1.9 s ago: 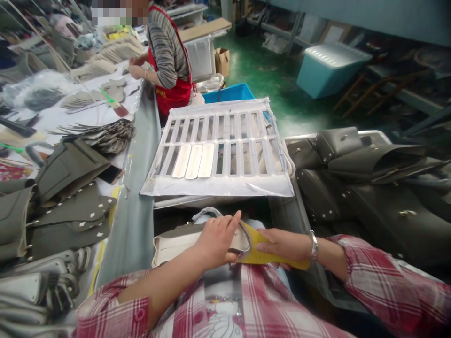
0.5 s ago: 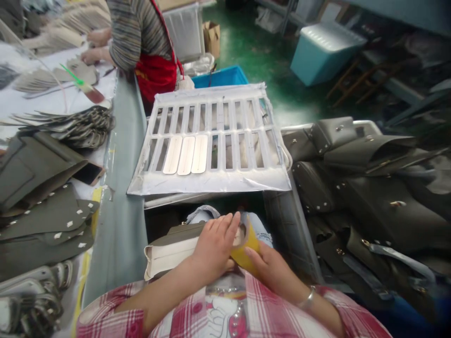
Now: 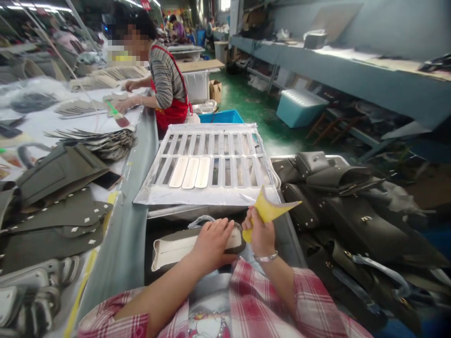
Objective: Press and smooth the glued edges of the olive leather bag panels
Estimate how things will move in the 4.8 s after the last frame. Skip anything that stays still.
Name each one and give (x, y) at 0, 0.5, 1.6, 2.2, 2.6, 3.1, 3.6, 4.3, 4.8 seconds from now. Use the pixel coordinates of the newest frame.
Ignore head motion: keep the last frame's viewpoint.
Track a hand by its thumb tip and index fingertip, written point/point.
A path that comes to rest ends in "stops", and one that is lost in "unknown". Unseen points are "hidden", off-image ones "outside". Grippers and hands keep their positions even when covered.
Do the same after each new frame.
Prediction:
yellow plastic scraper: (267, 210) (267, 202) (238, 194) (191, 224) (169, 228) (164, 233) (172, 237) (185, 245) (149, 300)
olive leather bag: (189, 247) (189, 245) (194, 247) (199, 247) (195, 242) (202, 242) (194, 236) (182, 249) (191, 254)
left hand: (237, 258)/(234, 223) (237, 256)/(234, 223) (240, 260)/(230, 223) (137, 245)/(164, 235) (134, 247)/(165, 237) (144, 252)/(165, 244) (148, 239)/(165, 233) (144, 242)/(157, 235) (125, 248)/(151, 237)
right hand: (252, 207)/(250, 209) (250, 202)/(250, 209) (226, 202)/(228, 211) (185, 215)/(189, 219) (152, 224)/(168, 222) (141, 238)/(157, 230) (153, 232)/(166, 232) (178, 244)/(188, 247) (143, 297)/(159, 303)

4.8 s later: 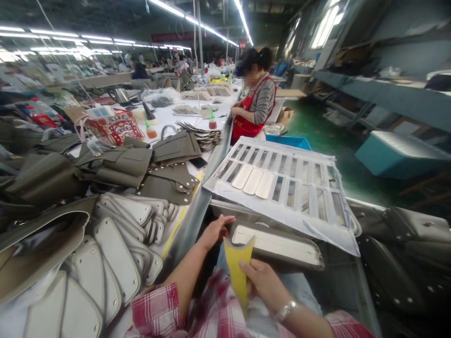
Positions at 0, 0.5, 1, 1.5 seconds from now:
yellow plastic scraper: (237, 264) (234, 251) (246, 248) (251, 249)
olive leather bag: (277, 248) (279, 238) (287, 238) (292, 246)
left hand: (224, 215)/(236, 218) (235, 211)/(248, 217) (244, 212)/(252, 221) (260, 218)/(250, 222)
right hand: (238, 259)/(242, 272) (234, 249)/(230, 264) (244, 248)/(241, 267) (247, 249)/(247, 261)

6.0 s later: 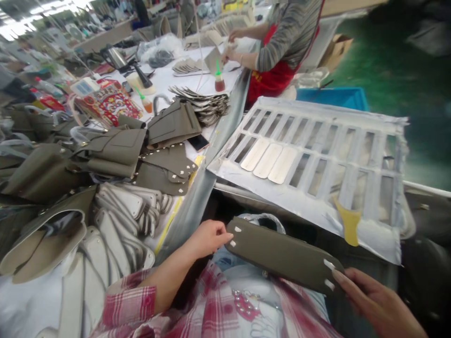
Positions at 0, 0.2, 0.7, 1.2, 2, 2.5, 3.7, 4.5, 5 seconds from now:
olive leather bag: (271, 274) (264, 228) (278, 232) (279, 232) (276, 233) (281, 231) (296, 248) (287, 244) (278, 238)
olive oval leather base panel: (283, 255) (275, 254) (280, 256) (281, 256) (276, 254) (282, 253) (286, 258) (270, 251) (271, 248)
left hand: (230, 235)/(222, 242) (236, 238)/(223, 244) (241, 239)/(224, 247) (241, 241)/(222, 247) (333, 296)/(335, 263) (338, 292)/(337, 263) (231, 235)/(222, 233) (227, 234)/(218, 233) (226, 233)/(218, 233)
right hand: (329, 271)/(337, 289) (341, 272)/(345, 290) (346, 275)/(348, 291) (341, 274)/(346, 291) (342, 276)/(348, 292) (345, 276)/(351, 291) (248, 267)/(252, 226) (242, 259)/(244, 225) (232, 249)/(236, 222)

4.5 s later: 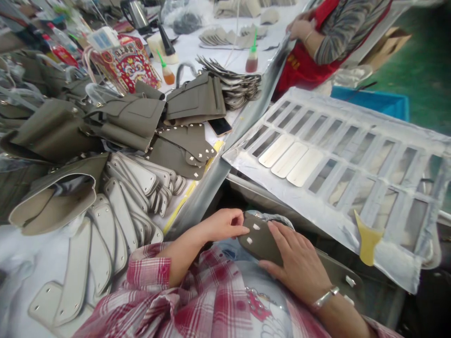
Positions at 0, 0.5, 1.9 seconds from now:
olive leather bag: (321, 257) (311, 248) (314, 286)
olive oval leather base panel: (300, 261) (302, 258) (319, 277)
left hand: (250, 231)/(239, 229) (249, 231)/(239, 228) (302, 247)/(294, 237)
right hand: (261, 260)/(268, 225) (251, 248)/(261, 220) (355, 257)/(338, 230)

